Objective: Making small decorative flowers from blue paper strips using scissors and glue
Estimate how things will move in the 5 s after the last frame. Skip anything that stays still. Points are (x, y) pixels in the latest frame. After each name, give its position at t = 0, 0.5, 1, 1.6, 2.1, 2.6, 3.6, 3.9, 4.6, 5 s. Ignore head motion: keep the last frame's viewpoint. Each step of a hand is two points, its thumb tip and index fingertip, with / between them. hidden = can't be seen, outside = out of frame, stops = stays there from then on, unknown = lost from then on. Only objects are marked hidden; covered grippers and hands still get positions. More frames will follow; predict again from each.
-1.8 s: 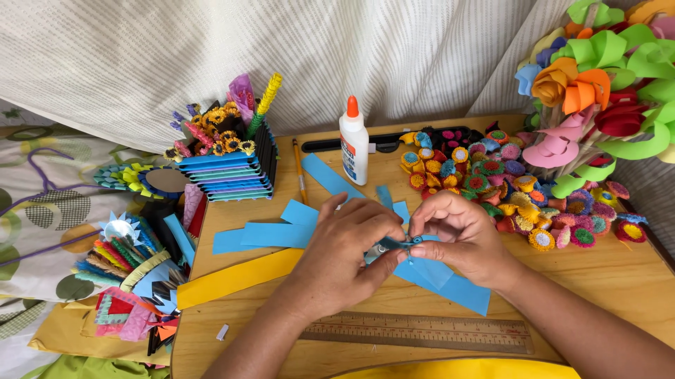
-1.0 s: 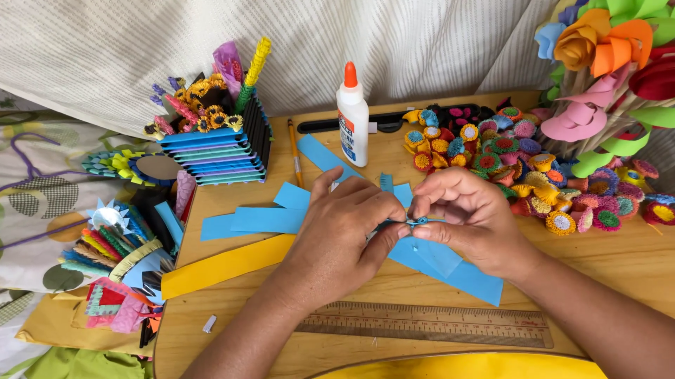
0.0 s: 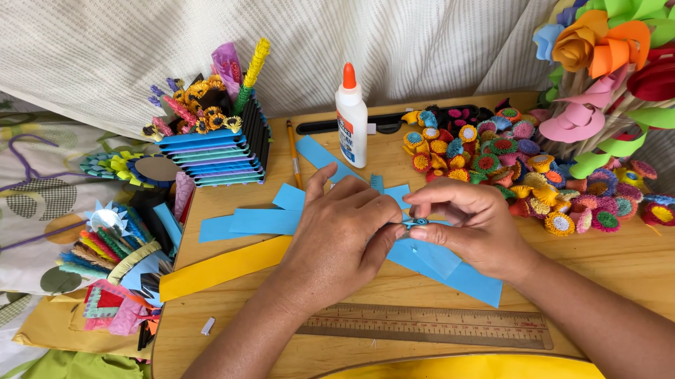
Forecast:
fringed blue paper strip coil: (413, 222) (409, 220) (408, 215) (405, 223) (409, 226) (399, 219) (395, 218) (394, 218) (399, 219) (402, 216)
left hand: (397, 226)/(390, 232) (407, 237)/(395, 227) (401, 222)/(388, 224) (406, 227)/(413, 204) (403, 222)/(399, 218) (407, 245)/(398, 204) (406, 216)/(401, 218) (403, 237)/(402, 194) (391, 223)/(395, 220) (391, 222)/(395, 216)
right hand: (413, 235)/(407, 203) (420, 225)/(417, 166) (418, 214)/(418, 156) (416, 218)/(410, 159) (411, 227)/(414, 158) (409, 228)/(418, 156) (408, 231)/(415, 156) (411, 225)/(416, 158) (408, 231)/(413, 215) (410, 228)/(410, 179)

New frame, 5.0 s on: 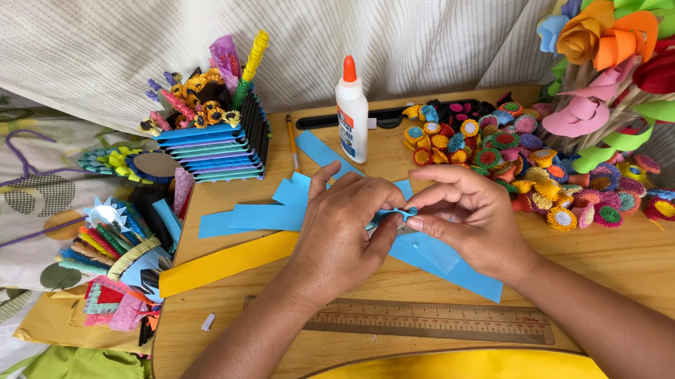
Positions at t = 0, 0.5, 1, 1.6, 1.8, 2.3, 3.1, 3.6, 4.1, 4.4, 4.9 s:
fringed blue paper strip coil: (404, 213) (406, 210) (407, 207) (396, 196) (398, 207) (404, 219) (406, 210) (409, 221) (409, 231) (405, 213) (402, 217)
left hand: (393, 218)/(397, 212) (402, 211)/(402, 200) (400, 204)/(416, 189) (410, 210)/(414, 209) (403, 209)/(389, 197) (410, 209)/(395, 209) (402, 210)/(386, 220) (394, 220)/(394, 221) (403, 233)/(420, 224) (396, 215)/(405, 209) (400, 219)/(395, 219)
right hand: (412, 224)/(412, 175) (416, 218)/(424, 144) (416, 236)/(428, 132) (471, 205)/(429, 127) (410, 231)/(394, 186) (410, 223)/(401, 196) (413, 213)/(406, 180) (413, 227)/(403, 165) (416, 234)/(397, 161) (416, 207)/(402, 157) (408, 221)/(402, 166)

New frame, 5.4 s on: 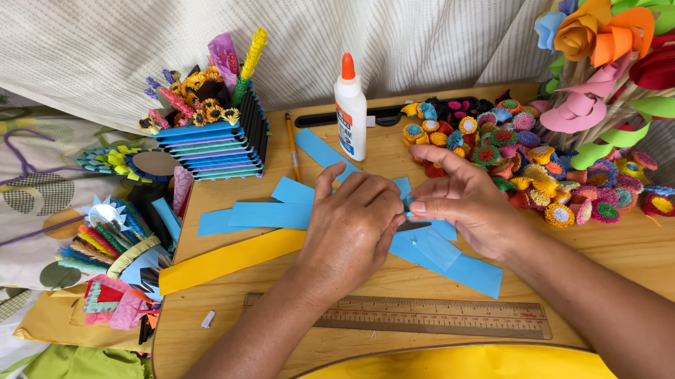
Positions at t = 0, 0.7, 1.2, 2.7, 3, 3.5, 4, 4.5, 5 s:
fringed blue paper strip coil: (407, 211) (416, 236) (401, 213) (413, 219) (419, 236) (420, 248) (401, 218) (400, 212) (403, 217)
left hand: (397, 213)/(394, 214) (413, 241)/(431, 230) (397, 220)/(392, 212) (397, 220)/(396, 222) (406, 235)/(411, 232) (419, 248)/(423, 240) (395, 227)/(393, 215) (393, 219)/(391, 208) (391, 218)/(388, 220)
right hand: (416, 209)/(411, 153) (421, 242)/(394, 165) (417, 198)/(400, 158) (417, 226)/(400, 153) (423, 247)/(391, 164) (426, 241)/(388, 173) (410, 210)/(402, 185) (407, 209)/(405, 195) (405, 216)/(396, 185)

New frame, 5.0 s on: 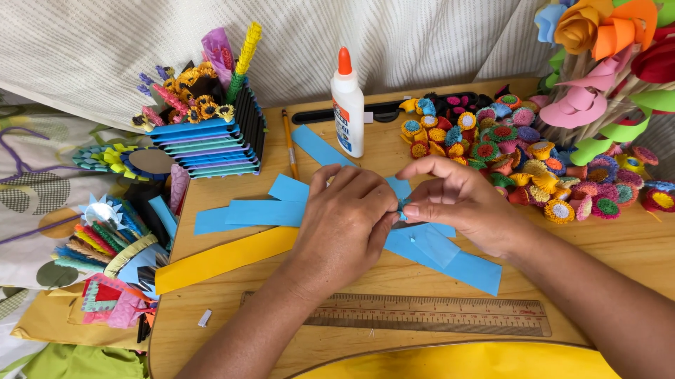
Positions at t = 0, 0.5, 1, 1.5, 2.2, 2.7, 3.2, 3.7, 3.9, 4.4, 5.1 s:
fringed blue paper strip coil: (402, 213) (406, 224) (391, 202) (399, 207) (405, 202) (408, 210) (413, 208) (410, 217) (417, 222) (416, 217) (398, 204)
left hand: (390, 214)/(387, 216) (402, 222)/(410, 219) (390, 208)/(382, 200) (399, 214)/(388, 210) (395, 211)/(397, 209) (396, 204)/(397, 214) (396, 205)/(400, 213) (402, 210)/(406, 210) (413, 226)/(428, 205) (415, 220)/(415, 209) (405, 205)/(390, 207)
right hand: (404, 212)/(395, 181) (408, 225)/(385, 168) (410, 207)/(395, 194) (407, 209)/(402, 202) (412, 197)/(406, 188) (410, 206)/(404, 197) (409, 225)/(409, 203) (421, 213)/(408, 206) (427, 222)/(401, 183) (424, 209)/(404, 183) (413, 210)/(401, 194)

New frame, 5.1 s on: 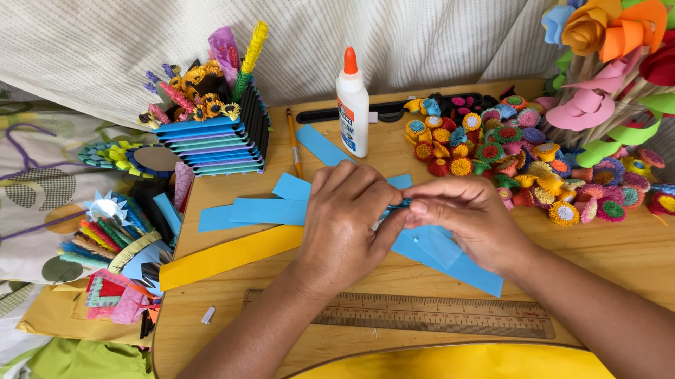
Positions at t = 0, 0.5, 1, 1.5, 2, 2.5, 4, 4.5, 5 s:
fringed blue paper strip coil: (403, 203) (411, 202) (420, 216) (411, 214) (395, 197) (410, 202) (394, 196) (401, 208) (408, 208)
left hand: (410, 205)/(395, 207) (406, 208)/(397, 211) (413, 219)/(410, 217) (403, 215)/(412, 207) (396, 200)/(384, 200) (407, 209)/(402, 207) (398, 201)/(382, 198) (407, 214)/(394, 211) (398, 211)/(392, 212)
right hand: (417, 210)/(405, 194) (419, 204)/(411, 182) (425, 222)/(396, 167) (424, 210)/(398, 159) (415, 210)/(401, 186) (419, 202)/(412, 191) (417, 197)/(400, 188) (410, 206)/(403, 199) (413, 200)/(405, 193)

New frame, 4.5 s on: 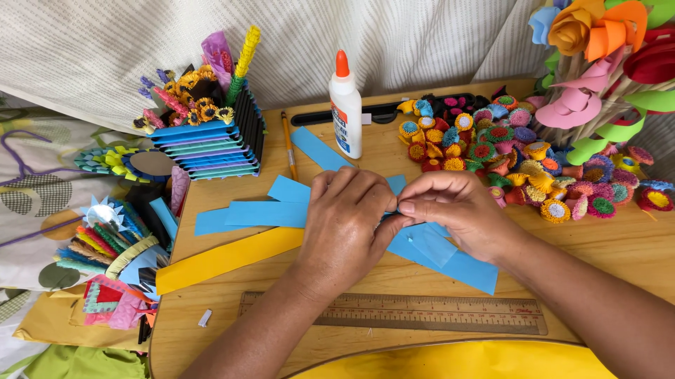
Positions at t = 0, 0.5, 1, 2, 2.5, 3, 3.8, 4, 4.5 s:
fringed blue paper strip coil: (397, 208) (404, 208) (404, 208) (423, 192) (411, 195) (399, 206) (401, 211) stops
white glue bottle with orange cap: (345, 111) (345, 111) (345, 111) (343, 113) (332, 109) (332, 136) (343, 142) (339, 140) (329, 136)
left hand: (403, 214)/(389, 211) (393, 211)/(387, 213) (389, 213)/(385, 210) (350, 117)/(356, 104) (369, 152)/(352, 123) (375, 174)/(356, 143) (381, 175)/(364, 145) (378, 174)/(361, 141) (370, 168)/(353, 141)
right hand: (405, 206)/(398, 199) (408, 200)/(401, 193) (399, 224)/(398, 202) (426, 198)/(424, 189) (415, 197)/(409, 197) (406, 208)/(401, 211) (404, 211)/(398, 214) (405, 210)/(399, 213) (406, 209)/(404, 211)

